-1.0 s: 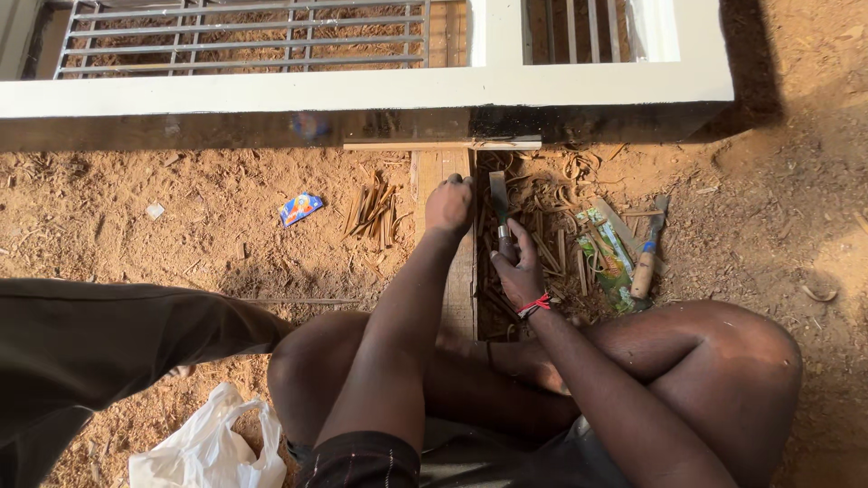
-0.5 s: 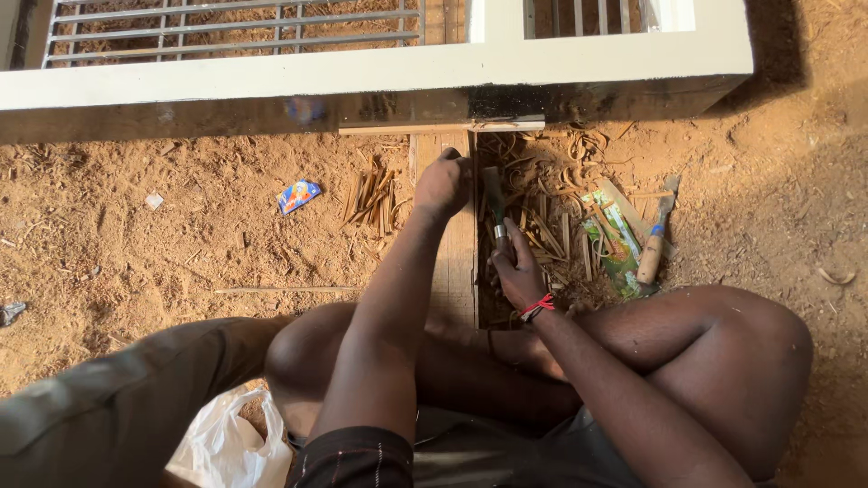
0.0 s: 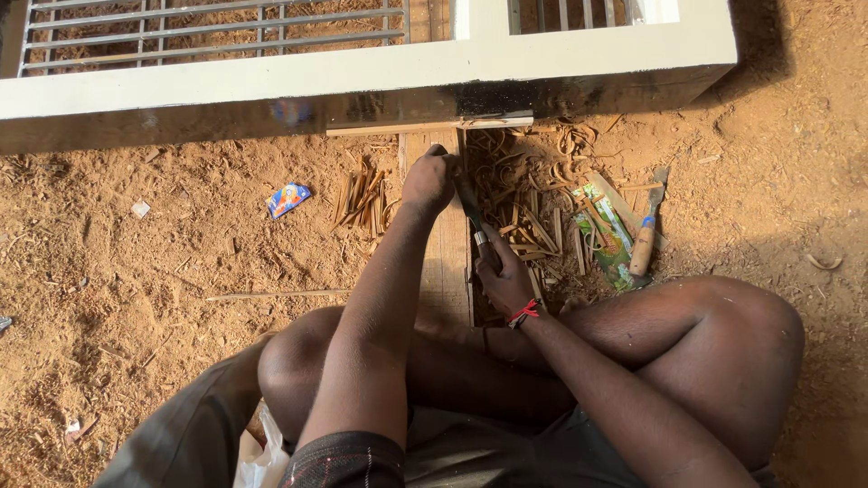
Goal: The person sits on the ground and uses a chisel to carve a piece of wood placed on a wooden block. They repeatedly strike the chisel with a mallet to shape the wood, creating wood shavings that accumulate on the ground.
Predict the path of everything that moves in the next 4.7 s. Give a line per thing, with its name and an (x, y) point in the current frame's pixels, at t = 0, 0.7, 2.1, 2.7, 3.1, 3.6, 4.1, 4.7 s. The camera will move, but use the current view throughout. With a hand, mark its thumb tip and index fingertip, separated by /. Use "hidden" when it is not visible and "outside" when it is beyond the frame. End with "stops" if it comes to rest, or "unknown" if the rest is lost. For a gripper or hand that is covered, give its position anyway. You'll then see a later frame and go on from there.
chisel with teal band and dark handle: (476, 226) (471, 227) (461, 177) (458, 184) (503, 158) (530, 213) (511, 211) (507, 214)
left hand: (450, 174)/(461, 166) (447, 171)/(456, 169) (441, 173)/(447, 159) (446, 164)/(436, 151) (451, 179)/(454, 148) (437, 159)/(436, 159) (438, 167)/(443, 168) (455, 163)/(443, 165)
right hand: (478, 264)/(485, 224) (474, 265)/(478, 225) (460, 209)/(470, 180) (456, 207)/(461, 185) (494, 195)/(511, 157) (537, 259)/(548, 219) (513, 245)/(523, 215) (510, 247)/(517, 218)

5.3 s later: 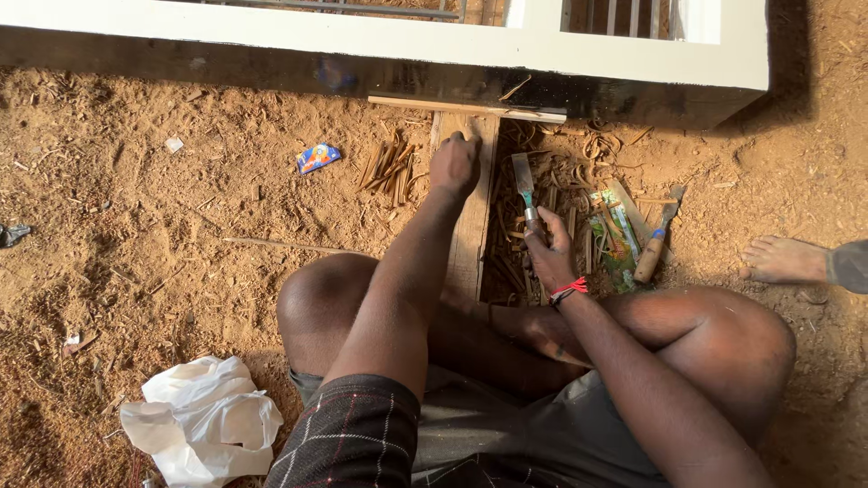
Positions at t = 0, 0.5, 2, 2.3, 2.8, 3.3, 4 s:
chisel with teal band and dark handle: (529, 206) (525, 207) (514, 205) (505, 211) (512, 220) (513, 220) (511, 212)
left hand: (477, 143)/(476, 145) (485, 142)/(484, 152) (481, 146)/(487, 147) (481, 141)/(479, 159) (494, 160)/(497, 164) (491, 155)/(494, 167) (497, 151)/(491, 154)
right hand: (527, 234)/(538, 209) (523, 234)/(535, 210) (508, 234)/(519, 208) (506, 238)/(515, 212) (514, 241)/(520, 226) (513, 245)/(520, 223) (513, 234)/(521, 215)

